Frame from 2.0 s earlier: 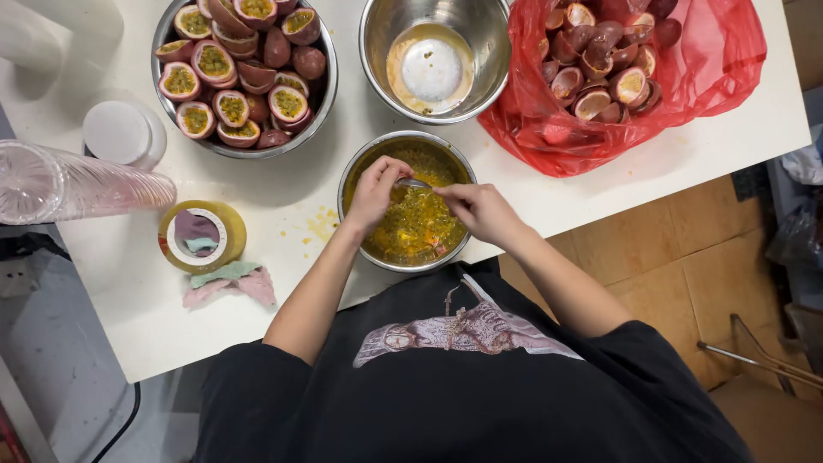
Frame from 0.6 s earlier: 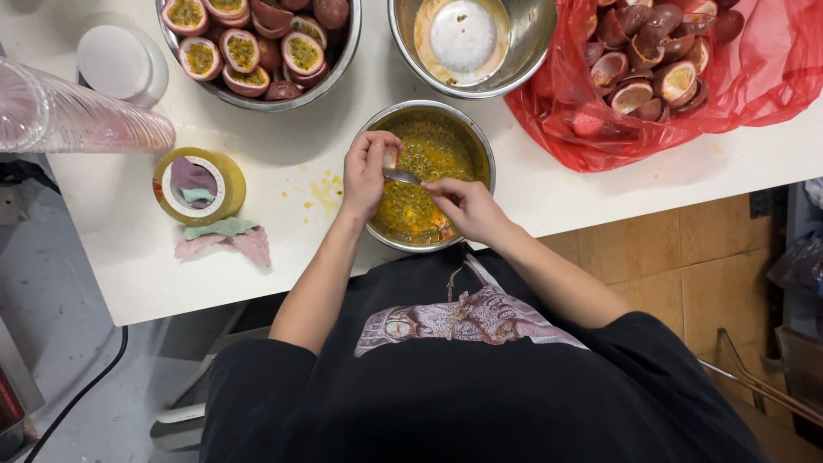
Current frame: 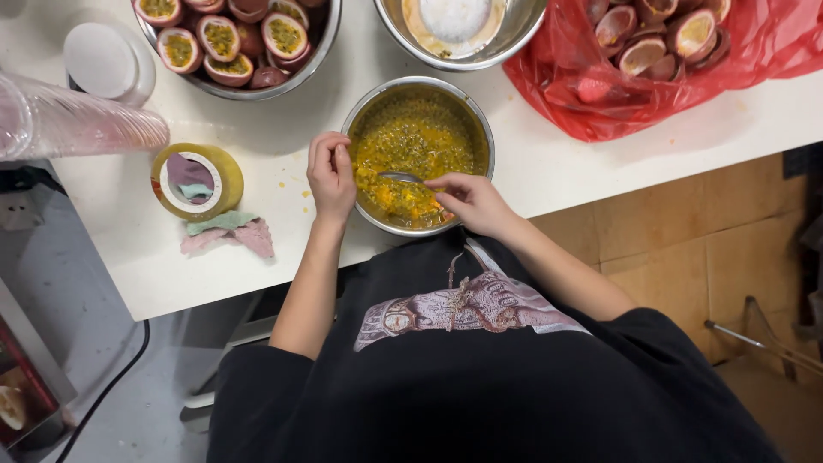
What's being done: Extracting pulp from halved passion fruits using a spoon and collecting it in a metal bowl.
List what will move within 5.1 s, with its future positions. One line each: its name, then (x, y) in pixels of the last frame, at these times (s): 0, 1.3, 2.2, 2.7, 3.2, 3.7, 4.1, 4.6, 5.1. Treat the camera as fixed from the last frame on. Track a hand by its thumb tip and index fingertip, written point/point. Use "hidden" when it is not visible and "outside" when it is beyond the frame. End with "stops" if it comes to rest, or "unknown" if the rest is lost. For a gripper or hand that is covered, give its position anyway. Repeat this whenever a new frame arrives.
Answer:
metal spoon: (404, 177) (392, 129) (480, 84) (528, 60) (491, 92) (416, 151) (415, 154) (419, 166) (419, 164)
passion fruit half: (339, 159) (408, 176) hidden hidden hidden hidden hidden hidden hidden
passion fruit half: (219, 39) (219, 39) (219, 39) (241, 53) (264, 69) (393, 148) stops
left hand: (341, 145)/(345, 142) (396, 163)/(387, 137) (272, 87)/(214, 59) (266, 47)/(212, 22) (248, 54)/(252, 38) (370, 122)/(394, 120) (378, 117)/(407, 111) (390, 125)/(410, 122) (392, 128)/(408, 118)
right hand: (437, 197)/(426, 186) (406, 204)/(416, 119) (577, 41)/outside (503, 116)/(540, 70) (502, 133)/(506, 99) (460, 179)/(443, 158) (463, 179)/(439, 159) (461, 187)/(440, 171) (454, 180)/(441, 170)

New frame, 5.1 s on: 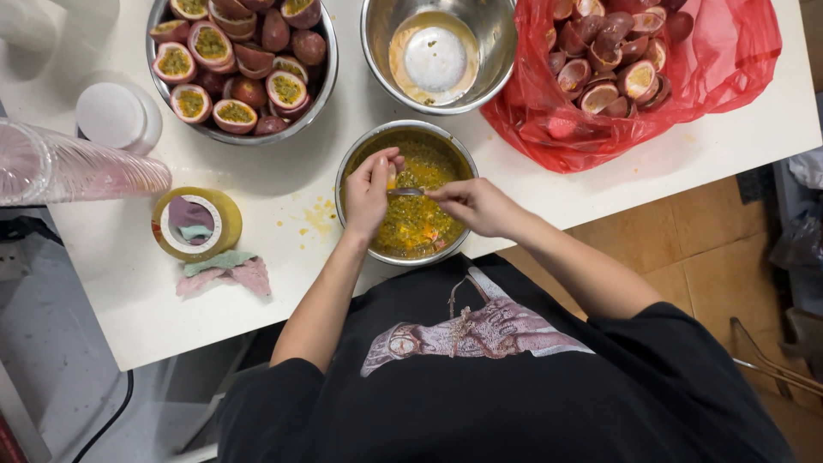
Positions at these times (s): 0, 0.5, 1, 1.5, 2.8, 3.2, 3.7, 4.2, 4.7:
metal spoon: (409, 192) (415, 195) (408, 194) (396, 209) (371, 208) (359, 211) (360, 204) (358, 209) (376, 213)
passion fruit half: (388, 177) (390, 180) (379, 188) (346, 197) (327, 196) (324, 196) stops
left hand: (383, 159)/(397, 151) (388, 162)/(399, 153) (371, 168)/(384, 160) (351, 183)/(350, 176) (328, 184)/(329, 179) (327, 183)/(327, 178) (327, 183)/(327, 178) (326, 183)/(326, 178) (318, 183)/(320, 176)
right hand: (443, 205)/(430, 196) (451, 210)/(434, 199) (444, 220)/(424, 204) (426, 228)/(410, 211) (401, 229)/(387, 218) (392, 234)/(373, 216) (393, 227)/(376, 211) (390, 232)/(372, 217) (404, 230)/(388, 215)

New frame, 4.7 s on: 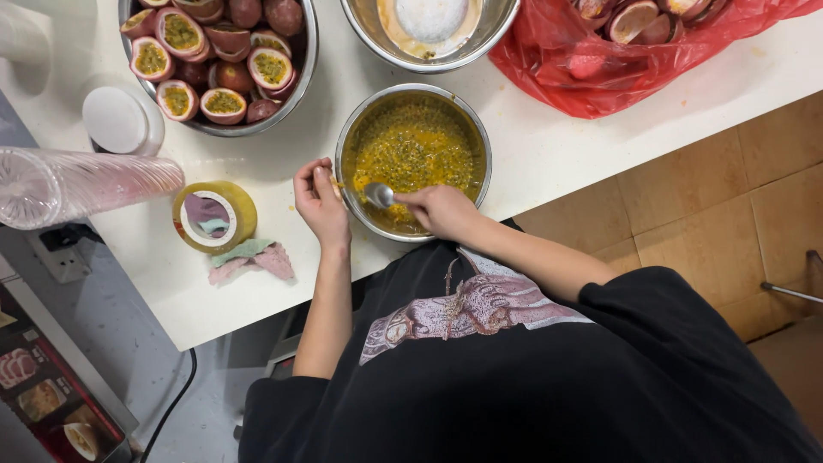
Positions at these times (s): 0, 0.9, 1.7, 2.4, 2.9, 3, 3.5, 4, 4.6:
metal spoon: (382, 195) hidden hidden (497, 78) (465, 101) (456, 107) (406, 151) (409, 156) (415, 161)
passion fruit half: (222, 105) (222, 105) (222, 105) (246, 97) (244, 107) (248, 108) (370, 175) (384, 189) (395, 185)
passion fruit half: (176, 99) (176, 99) (176, 99) (209, 90) hidden hidden hidden hidden hidden
left hand: (318, 171)/(321, 163) (328, 165)/(336, 152) (270, 108)/(200, 90) (278, 100)/(230, 85) (284, 108)/(234, 94) (289, 110)/(237, 97) (417, 184)/(381, 131) (421, 194)/(397, 145) (420, 189)/(403, 149)
right hand: (413, 210)/(395, 196) (536, 63)/(587, 5) (524, 94)/(569, 32) (488, 139)/(510, 84) (490, 144)/(486, 116) (487, 146)/(479, 121) (456, 160)/(431, 145) (459, 166)/(434, 152) (458, 173)/(434, 157)

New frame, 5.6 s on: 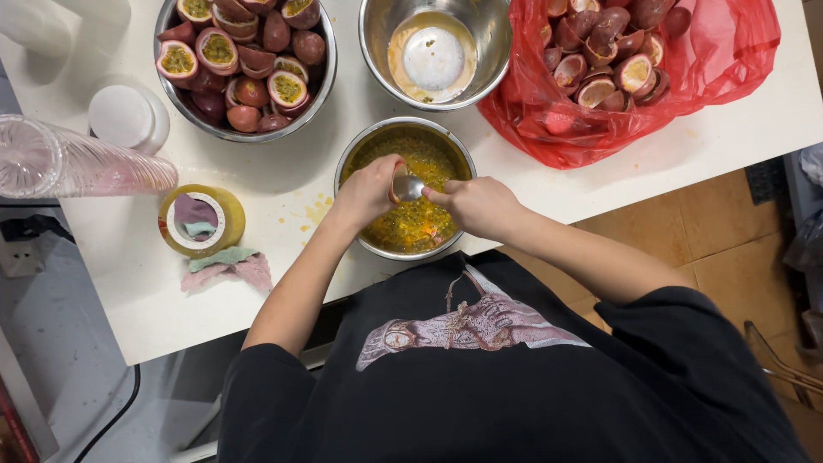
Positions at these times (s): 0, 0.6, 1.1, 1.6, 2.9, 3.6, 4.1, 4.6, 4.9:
metal spoon: (410, 188) (415, 190) (410, 187) (401, 187) (409, 187) (378, 207) (381, 202) (374, 209) (375, 224)
passion fruit half: (396, 184) (399, 189) (390, 192) (384, 192) (381, 173) (358, 191) (365, 198) (350, 206) (336, 205)
left hand: (400, 195)/(401, 166) (403, 207)/(402, 171) (396, 213)/(394, 174) (392, 210)/(386, 170) (384, 170)/(384, 157) (356, 190)/(360, 176) (368, 224)/(369, 179) (351, 230)/(356, 188) (347, 231)/(338, 188)
right hand: (453, 206)/(426, 192) (464, 203)/(427, 192) (458, 199)/(425, 188) (439, 204)/(419, 185) (447, 200)/(425, 184) (413, 224)/(395, 207) (405, 222)/(389, 203) (404, 225)/(386, 211) (402, 236)/(386, 225)

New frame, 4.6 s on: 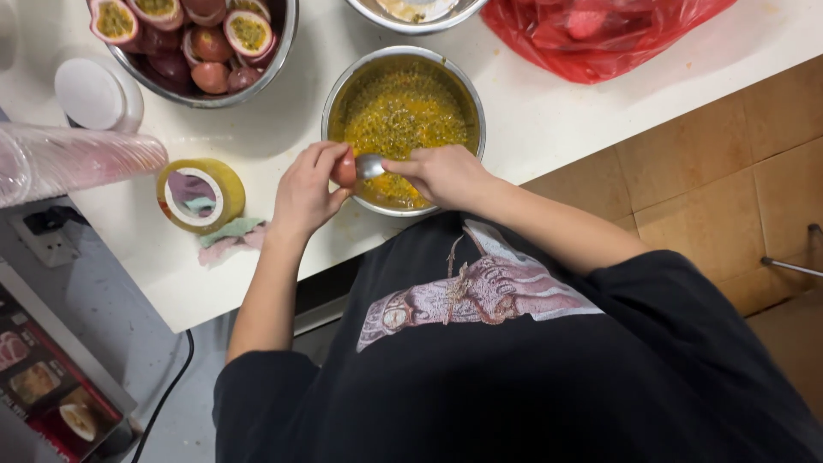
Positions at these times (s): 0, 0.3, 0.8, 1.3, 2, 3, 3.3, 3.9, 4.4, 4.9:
metal spoon: (372, 166) (378, 180) (356, 184) (374, 179) (354, 176) (355, 177) (367, 167) (358, 170) (366, 178) (364, 173)
passion fruit half: (343, 168) (329, 169) (325, 174) (328, 174) (327, 174) (325, 171) (326, 171) (332, 171) (340, 172) (344, 170)
left hand: (351, 193)/(344, 148) (347, 195)/(327, 150) (350, 199)/(317, 156) (353, 197)/(316, 157) (354, 200)/(318, 159) (349, 195)/(317, 154) (350, 195)/(318, 155) (351, 190)/(326, 156) (355, 189)/(340, 152) (360, 183)/(338, 153)
right hand: (408, 179)/(386, 166) (409, 189)/(390, 179) (399, 204)/(368, 191) (413, 198)/(386, 181) (399, 201)/(370, 183) (398, 200)/(371, 180) (408, 188)/(384, 170) (396, 184)/(374, 169) (400, 191)/(380, 177) (403, 185)/(379, 172)

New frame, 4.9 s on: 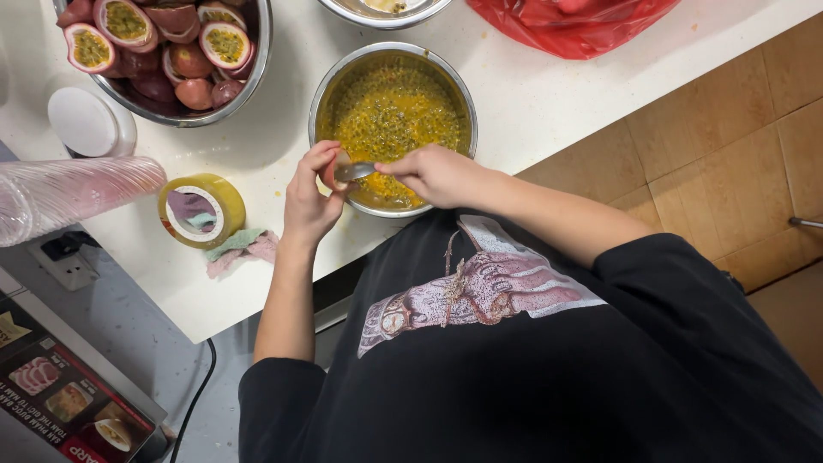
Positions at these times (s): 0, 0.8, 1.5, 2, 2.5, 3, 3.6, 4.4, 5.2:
metal spoon: (358, 171) (368, 174) (372, 178) (370, 171) (374, 163) (376, 162) (364, 167) (351, 178) (355, 184)
passion fruit half: (337, 170) (342, 173) (348, 167) (345, 172) (343, 163) (349, 169) (333, 174) (318, 178) (312, 183)
left hand: (354, 181)/(328, 153) (351, 167)/(343, 156) (346, 167)/(340, 153) (353, 160)/(346, 155) (347, 154)/(338, 148) (350, 163)/(345, 151) (350, 191)/(325, 155) (341, 203)/(310, 158) (338, 201)/(300, 164)
right hand: (398, 180)/(372, 169) (408, 178)/(385, 176) (414, 180)/(390, 171) (410, 178)/(388, 173) (416, 172)/(395, 168) (422, 178)/(394, 167) (410, 182)/(384, 170) (395, 198)/(368, 179) (401, 201)/(372, 186)

